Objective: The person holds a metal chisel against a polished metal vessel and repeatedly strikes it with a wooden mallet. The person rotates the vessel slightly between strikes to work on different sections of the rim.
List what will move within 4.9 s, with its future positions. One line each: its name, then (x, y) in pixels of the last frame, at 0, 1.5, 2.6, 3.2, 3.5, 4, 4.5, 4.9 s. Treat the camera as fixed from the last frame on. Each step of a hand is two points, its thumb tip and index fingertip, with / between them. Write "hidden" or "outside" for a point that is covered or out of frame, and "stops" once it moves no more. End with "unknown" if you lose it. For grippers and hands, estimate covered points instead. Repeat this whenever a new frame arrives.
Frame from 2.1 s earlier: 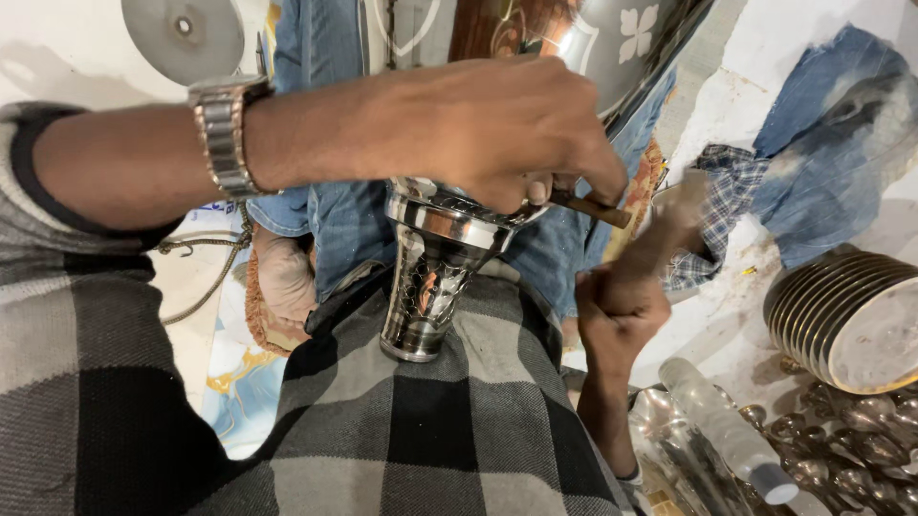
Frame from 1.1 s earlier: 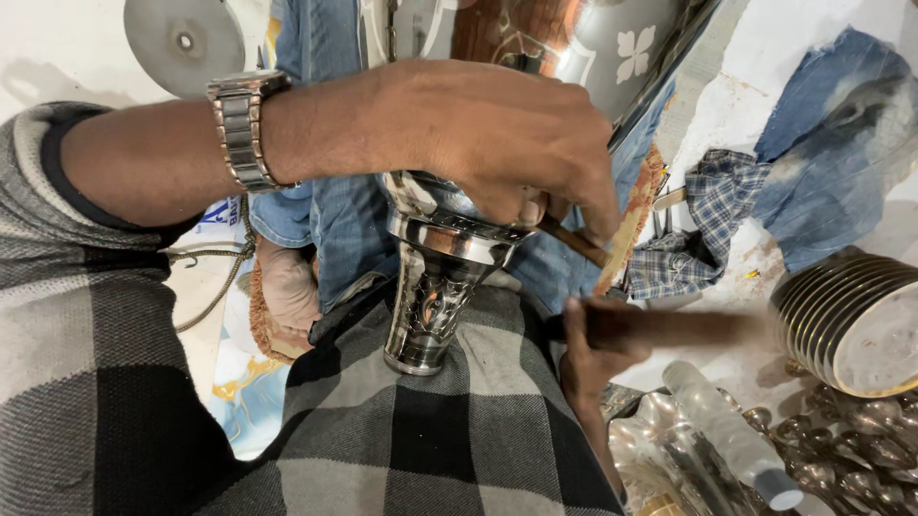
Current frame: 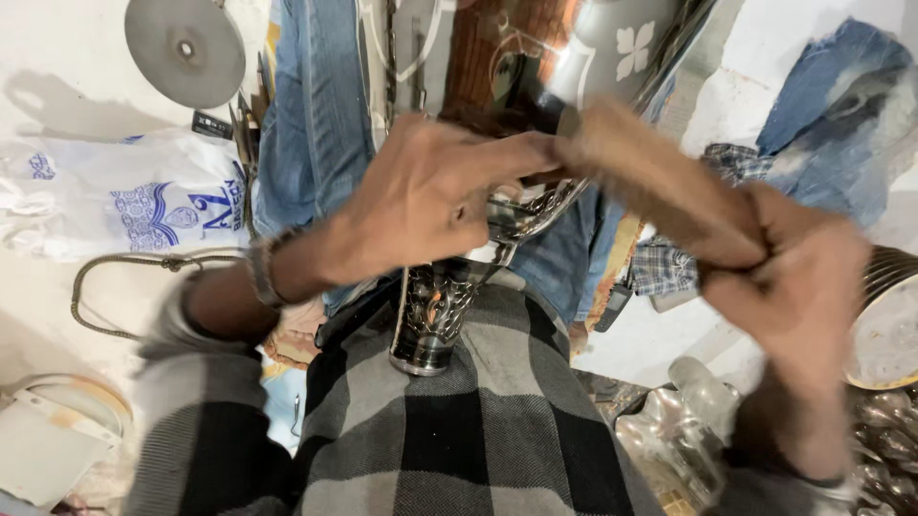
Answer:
metal chisel: (542, 175) (530, 223) (529, 197) (516, 179) (515, 152) (464, 124) (483, 155) (522, 188)
wooden mallet stick: (667, 189) (636, 316) (642, 310) (658, 265) (608, 190) (677, 10) (610, 155) (616, 240)
left hand: (488, 179)/(548, 149) (513, 193)/(544, 224) (512, 159)/(552, 203) (479, 140)/(541, 173) (471, 152)/(525, 131) (440, 155)/(453, 98) (468, 161)/(509, 131) (485, 169)/(537, 184)
right hand: (706, 248)/(706, 233) (578, 266)/(590, 273) (563, 252)/(577, 255) (577, 252)/(587, 253) (609, 241)/(622, 217) (673, 170)/(681, 155) (663, 202)/(669, 196) (608, 270)/(625, 274)

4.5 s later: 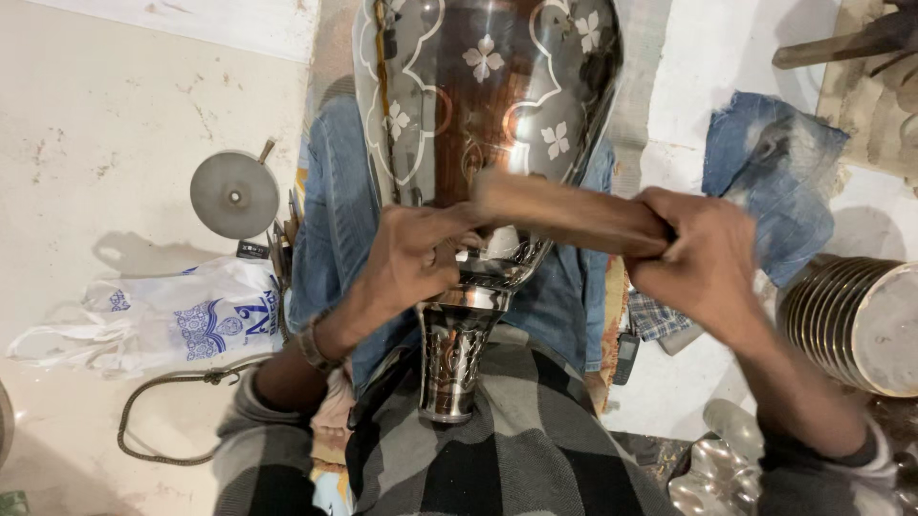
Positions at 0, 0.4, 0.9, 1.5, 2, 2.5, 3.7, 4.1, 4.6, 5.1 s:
metal chisel: (473, 232) (510, 253) (525, 239) (524, 257) (510, 252) (490, 232) (486, 238) (509, 253) (509, 233) (501, 227)
wooden mallet stick: (577, 216) (605, 287) (614, 296) (647, 310) (620, 279) (583, 239) (599, 239) (597, 288) (600, 249) (743, 226)
left hand: (463, 240)/(490, 210) (477, 244)/(521, 247) (495, 232)/(542, 234) (493, 235)/(541, 255) (493, 242)/(526, 243) (455, 242)/(497, 219) (471, 246)/(501, 218) (499, 249)/(524, 246) (467, 229)/(525, 214) (459, 233)/(507, 208)
right hand: (631, 245)/(633, 239) (605, 315)/(621, 315) (561, 325)/(570, 326) (589, 308)/(602, 333) (595, 302)/(603, 307) (616, 277)/(621, 264) (637, 269)/(640, 260) (603, 326)/(611, 309) (616, 293)/(627, 283) (618, 262)/(644, 258)

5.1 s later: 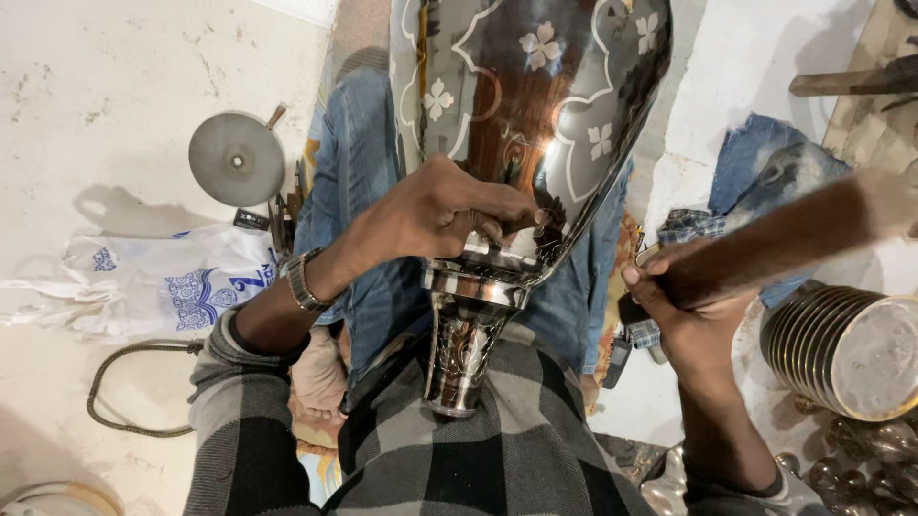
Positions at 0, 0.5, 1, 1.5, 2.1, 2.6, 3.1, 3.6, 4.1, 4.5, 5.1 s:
metal chisel: (519, 224) (491, 174) (559, 242) (551, 268) (546, 249) (518, 214) (479, 216) (526, 218) (558, 267) (538, 296) (522, 291)
wooden mallet stick: (760, 248) (672, 210) (640, 267) (665, 347) (611, 296) (740, 182) (563, 177) (633, 160) (625, 313) (619, 375) (570, 344)
left hand: (473, 225)/(529, 205) (495, 198)/(507, 163) (528, 227)/(581, 241) (526, 244)/(566, 276) (505, 223)/(565, 242) (475, 223)/(518, 200) (459, 217)/(477, 176) (486, 232)/(529, 202) (535, 235)/(564, 264) (521, 272)/(513, 270) (506, 250)/(515, 275)
right hand: (630, 271)/(658, 270) (608, 268)/(621, 263) (561, 313)/(578, 302) (591, 334)/(599, 340) (608, 323)/(617, 313) (657, 283)/(666, 281) (668, 201)/(666, 172) (587, 252)/(602, 229) (610, 322)/(622, 323) (586, 337)/(597, 341) (577, 331)/(595, 341)

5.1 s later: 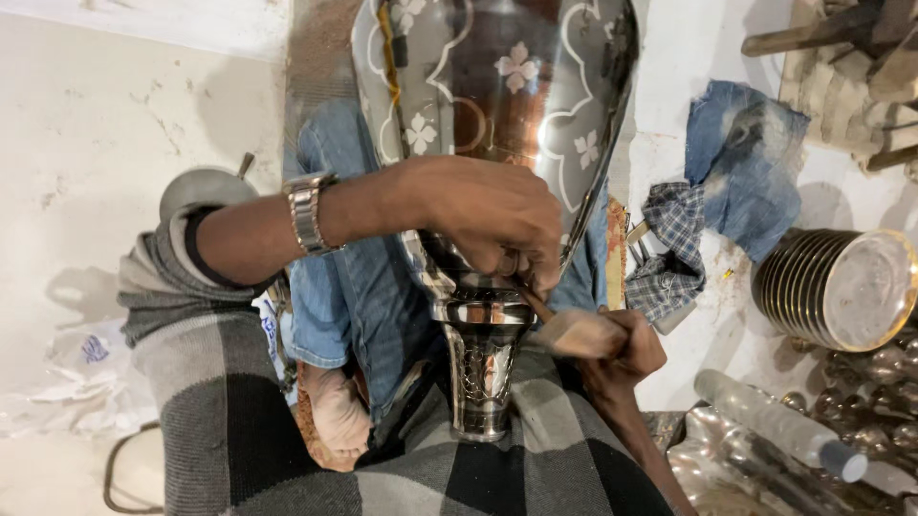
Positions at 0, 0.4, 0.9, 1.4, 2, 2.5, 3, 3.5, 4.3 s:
metal chisel: (532, 298) (531, 266) (579, 192) (551, 223) (547, 248) (525, 261) (523, 264) (538, 250) (536, 249)
wooden mallet stick: (581, 335) (579, 298) (599, 240) (599, 232) (608, 260) (567, 264) (627, 303) (571, 241) (678, 272)
polished engraved metal vessel: (502, 143) (502, 143) (493, 146) (494, 138) (528, 141) stops
left hand: (508, 261)/(522, 284) (499, 242)/(529, 262) (539, 214)/(581, 170) (499, 216)/(558, 205) (508, 235)/(558, 238) (492, 238)/(529, 251) (486, 237)/(530, 257) (487, 231)/(542, 230) (482, 235)/(539, 230)
right hand: (585, 321)/(604, 327) (576, 309)/(589, 319) (538, 287)/(552, 274) (539, 289)/(554, 276) (527, 292)/(540, 287) (521, 290)/(540, 285) (529, 290)/(549, 284) (539, 295)/(551, 290) (562, 305)/(580, 292)

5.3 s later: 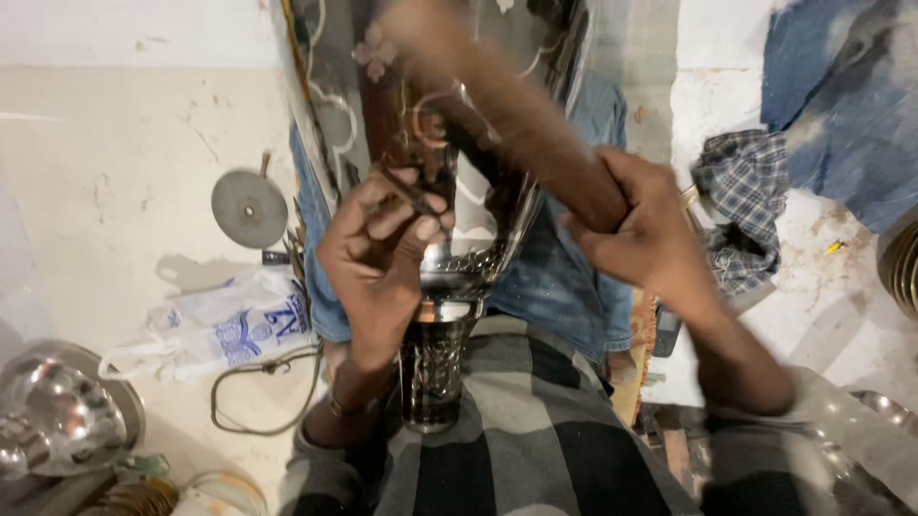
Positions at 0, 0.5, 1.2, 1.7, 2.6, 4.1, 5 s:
metal chisel: (410, 195) (526, 234) (537, 247) (533, 265) (521, 261) (487, 219) (520, 270)
wooden mallet stick: (514, 115) (603, 214) (651, 236) (668, 291) (581, 257) (592, 149) (689, 282)
left hand: (432, 217)/(421, 183) (457, 244)/(525, 213) (487, 240)/(536, 227) (489, 248)/(520, 257) (472, 243)/(534, 236) (443, 243)/(482, 216) (475, 249)/(527, 248)
right hand: (573, 229)/(576, 192) (557, 296)/(574, 285) (569, 297)/(587, 289) (546, 289)/(566, 280) (571, 298)/(580, 277) (539, 258)/(557, 244) (563, 310)/(584, 301)

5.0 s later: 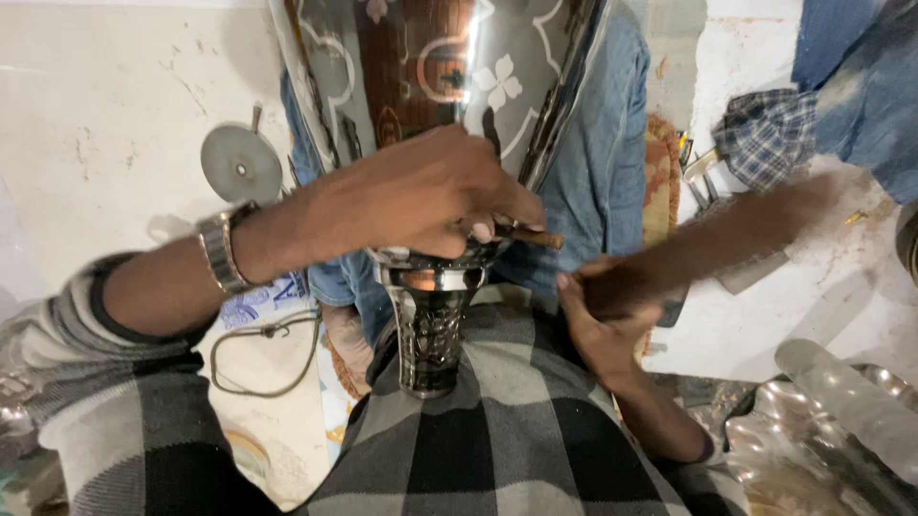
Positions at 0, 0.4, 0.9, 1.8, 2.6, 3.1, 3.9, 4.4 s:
metal chisel: (528, 235) (523, 240) (521, 261) (476, 199) (478, 185) (536, 234) (487, 170) (427, 218)
wooden mallet stick: (703, 251) (704, 259) (576, 288) (594, 147) (639, 91) (609, 200) (665, 252) (415, 137)
left hand: (481, 212)/(536, 212) (494, 220)/(540, 224) (474, 225)/(519, 245) (444, 226)/(467, 195) (450, 207)/(476, 168) (470, 219)/(544, 212) (469, 175)/(485, 163) (434, 221)/(398, 193)
right hand: (569, 278)/(592, 270) (564, 277)/(583, 274) (553, 286)/(570, 270) (655, 239)/(663, 214) (547, 216)/(567, 201) (561, 274)/(579, 255) (569, 271)/(582, 269) (543, 179)/(549, 138)

